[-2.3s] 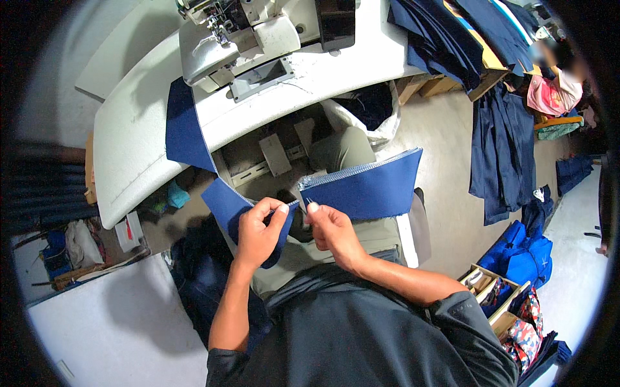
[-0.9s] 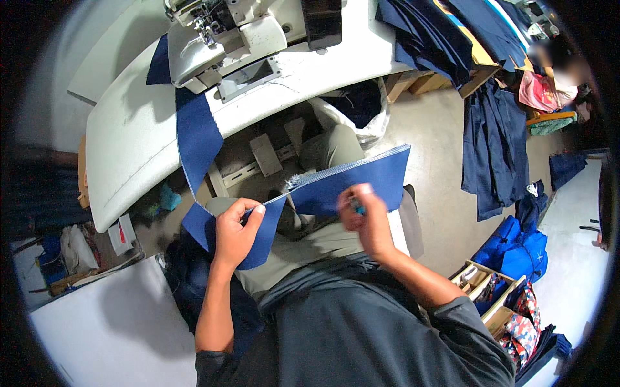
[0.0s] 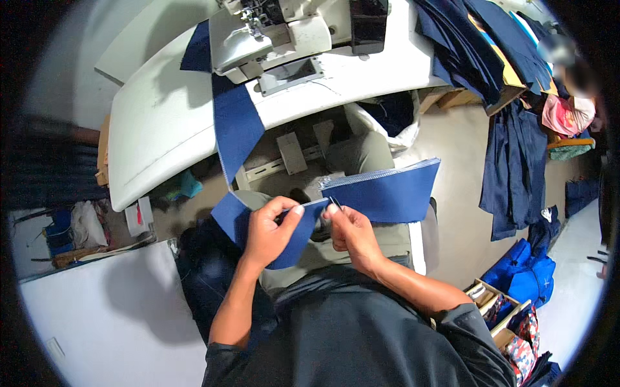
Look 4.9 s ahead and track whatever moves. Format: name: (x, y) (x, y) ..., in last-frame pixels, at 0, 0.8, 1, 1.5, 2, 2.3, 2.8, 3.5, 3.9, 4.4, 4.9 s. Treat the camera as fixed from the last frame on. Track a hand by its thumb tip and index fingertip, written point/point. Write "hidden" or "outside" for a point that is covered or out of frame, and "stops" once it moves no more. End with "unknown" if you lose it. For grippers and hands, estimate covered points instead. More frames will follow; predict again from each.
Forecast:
thread snips: (335, 203) (449, 170) (436, 171) (354, 218) (316, 200) (329, 210) (447, 178) (451, 186) (327, 206) (318, 203) (361, 214)
blue fabric piece: (266, 230) (375, 198) (372, 195) (381, 194) (381, 194) (381, 194) (381, 194) hidden hidden hidden hidden
blue fabric piece: (235, 126) (283, 197) (283, 184) (287, 191) (286, 192) (288, 193) (369, 221) (381, 194) stops
blue fabric piece: (197, 50) (197, 50) (197, 50) (197, 50) (197, 50) (197, 50) (229, 195) (261, 215) (258, 214) (261, 218) (303, 232)
left hand: (298, 211)/(296, 212) (281, 206)/(278, 203) (287, 199)/(283, 197) (292, 206)/(288, 206) (296, 209)/(292, 210) (298, 212)/(294, 212) (281, 227)/(279, 233) (294, 204)/(290, 203) (296, 207)/(293, 209) (297, 209)/(293, 211) (297, 204)/(298, 212)
right hand: (333, 205)/(334, 225) (435, 171)/(435, 178) (423, 169)/(424, 174) (357, 201)/(346, 225) (320, 196)/(318, 219) (317, 209)/(318, 223) (428, 183)/(427, 187) (438, 177)/(436, 179) (332, 202)/(329, 223) (323, 197)/(323, 218) (338, 218)/(340, 222)

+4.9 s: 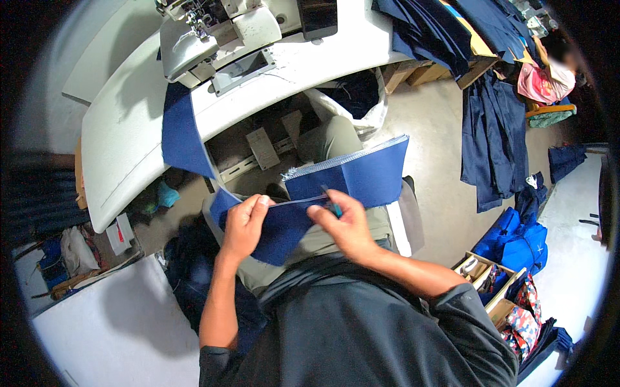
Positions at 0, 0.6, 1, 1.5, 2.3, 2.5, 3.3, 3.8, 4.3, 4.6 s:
thread snips: (332, 203) (418, 152) (375, 197) (285, 193) (422, 155) (432, 146) (297, 202) (288, 197) (315, 201) (320, 208)
blue fabric piece: (274, 227) (349, 183) (349, 180) (349, 180) (349, 180) hidden hidden hidden hidden hidden
blue fabric piece: (181, 134) (217, 201) (218, 203) (223, 209) (343, 204) (356, 180) stops
blue fabric piece: hidden (174, 116) (174, 116) (174, 116) (207, 177) (215, 213) (227, 212) (228, 215) (231, 214) (236, 211)
left hand: (267, 199)/(269, 207) (261, 194)/(257, 193) (264, 198)/(261, 197) (268, 203)/(265, 202) (259, 218)/(258, 220) (253, 204)/(251, 205) (265, 204)/(264, 205) (271, 207)/(268, 208) (275, 206)/(275, 208) (287, 205)/(287, 207)
right hand: (309, 209)/(312, 213) (405, 146)/(405, 151) (383, 175)/(360, 196) (289, 190)/(291, 213) (405, 161)/(404, 169) (417, 145)/(421, 153) (303, 194)/(301, 218) (296, 197)/(296, 222) (305, 205)/(311, 214) (296, 215)/(301, 221)

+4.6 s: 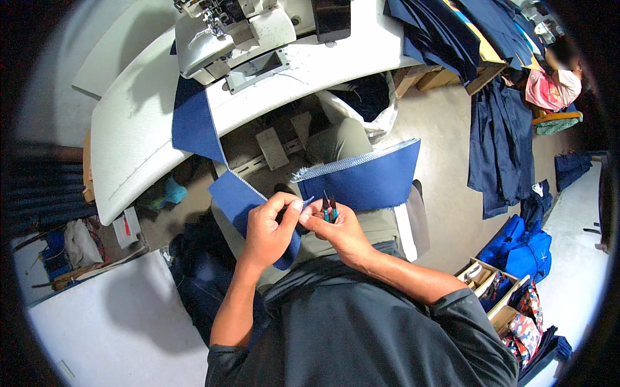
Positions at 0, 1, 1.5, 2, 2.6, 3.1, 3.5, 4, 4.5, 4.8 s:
thread snips: (329, 208) (441, 158) (424, 172) (306, 203) (318, 199) (431, 156) (430, 155) (338, 186) (299, 191) (311, 199)
blue fabric piece: (247, 208) (368, 182) (364, 180) (364, 180) (364, 180) (364, 180) hidden hidden hidden hidden
blue fabric piece: (194, 122) (234, 214) (240, 215) (240, 216) (242, 216) (357, 198) (358, 184) (366, 179) stops
blue fabric piece: hidden (186, 126) (186, 126) (186, 126) (186, 126) (215, 198) (231, 209) (234, 212) stops
left hand: (298, 203)/(297, 206) (269, 199)/(265, 199) (274, 199)/(270, 198) (275, 201)/(273, 203) (280, 205)/(280, 206) (268, 217)/(265, 218) (269, 191)/(266, 193) (274, 196)/(272, 197) (276, 200)/(274, 202) (277, 202)/(275, 203)
right hand: (306, 214)/(311, 220) (425, 151)/(428, 163) (436, 166)/(408, 175) (310, 193)/(309, 215) (309, 201)/(310, 214) (415, 159)/(413, 162) (419, 149)/(419, 152) (347, 181)/(339, 206) (304, 188)/(304, 211) (313, 192)/(310, 210)

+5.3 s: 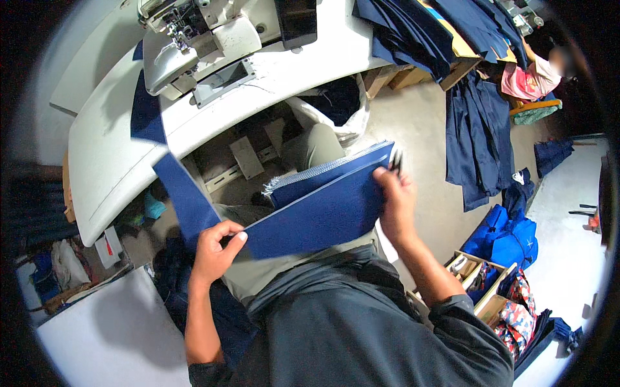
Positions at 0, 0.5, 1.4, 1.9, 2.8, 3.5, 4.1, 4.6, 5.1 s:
thread snips: (396, 164) (397, 155) (268, 201) (283, 217) (415, 160) (273, 207) (294, 217) (405, 154) (400, 167)
blue fabric piece: (320, 215) (330, 189) (334, 187) (334, 187) hidden hidden hidden hidden hidden
blue fabric piece: (187, 201) (203, 224) (208, 230) (215, 228) (332, 187) (332, 187) (332, 187) hidden hidden
blue fabric piece: (146, 116) (146, 116) (146, 116) (146, 116) (216, 232) (216, 237) (243, 238) (334, 190) (333, 187)
blue fabric piece: hidden hidden hidden hidden (157, 149) (157, 149) (157, 149) (207, 227) (214, 229)
left hand: (244, 235)/(242, 235) (243, 204)/(240, 204) (249, 215)/(247, 217) (257, 216)/(259, 218) (241, 210)/(238, 210) (244, 217)/(244, 220) (254, 212)/(257, 217) (238, 210)/(236, 211) (246, 211)/(243, 212)
right hand: (378, 172)/(374, 174) (384, 155)/(385, 159) (273, 199)/(276, 223) (266, 227)/(269, 230) (403, 152)/(403, 153) (276, 199)/(278, 222) (275, 225)/(283, 232) (391, 154)/(391, 160) (391, 165)/(382, 172)

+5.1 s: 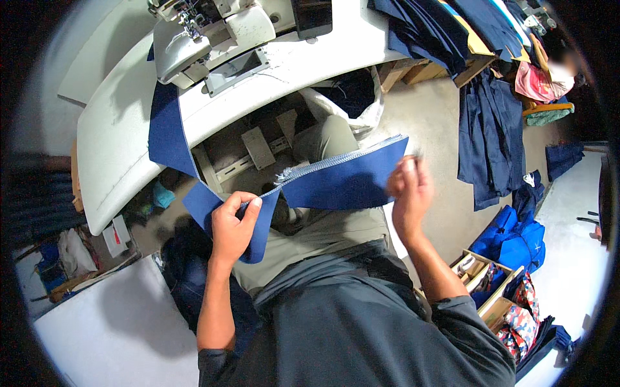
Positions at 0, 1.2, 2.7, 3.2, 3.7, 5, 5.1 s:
thread snips: (417, 163) (303, 208) (301, 195) (284, 191) (314, 206) (283, 195) (282, 194)
blue fabric piece: (225, 218) (237, 226) (351, 180) (351, 180) (351, 180) hidden hidden
blue fabric piece: (168, 134) (168, 134) (225, 219) (225, 221) (259, 225) (350, 180) (350, 180)
blue fabric piece: hidden hidden (167, 127) (167, 127) (167, 127) (215, 208) (215, 208)
left hand: (258, 200)/(255, 202) (271, 204)/(271, 206) (258, 201)/(256, 202) (259, 204)/(258, 206) (264, 202)/(265, 207) (258, 206)/(256, 208) (258, 207)/(256, 208)
right hand: (408, 160)/(398, 167) (283, 215)/(290, 222) (308, 191)/(305, 216) (286, 190)/(289, 213) (296, 211)/(301, 218) (287, 194)/(291, 217) (286, 193)/(289, 217)

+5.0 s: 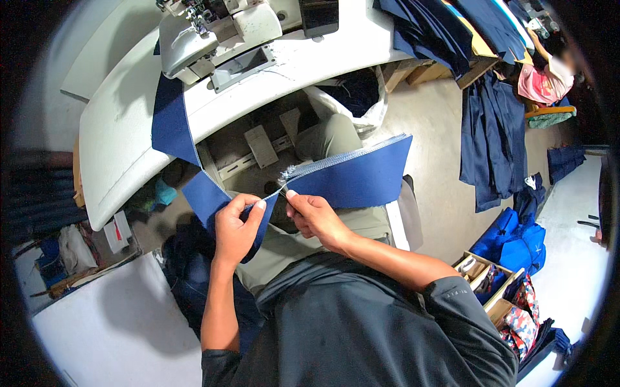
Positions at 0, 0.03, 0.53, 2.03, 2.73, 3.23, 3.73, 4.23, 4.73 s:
thread snips: (287, 193) (286, 192) (299, 206) (300, 195) (301, 204) (430, 151) (419, 152) (303, 198) (285, 188)
blue fabric piece: (218, 205) (218, 205) (226, 209) (352, 178) (352, 178) (352, 178) hidden hidden hidden
blue fabric piece: (170, 121) (170, 121) (170, 121) (229, 218) (234, 219) (350, 200) (347, 181) (354, 178) (354, 178)
blue fabric piece: hidden hidden hidden (171, 127) (171, 127) (200, 194) (218, 212) (222, 214) (225, 218)
left hand: (261, 204)/(259, 205) (261, 205)/(259, 206) (271, 204)/(272, 206) (258, 200)/(256, 201) (267, 203)/(267, 205) (260, 216)/(257, 217) (257, 192)/(253, 194) (259, 198)/(257, 200) (261, 204)/(260, 206)
right hand: (291, 192)/(294, 215) (290, 191)/(292, 215) (283, 207)/(288, 216) (307, 189)/(306, 214) (288, 205)/(291, 215) (412, 159)/(416, 167) (409, 146)/(410, 151) (315, 192)/(311, 217) (288, 190)/(291, 212)

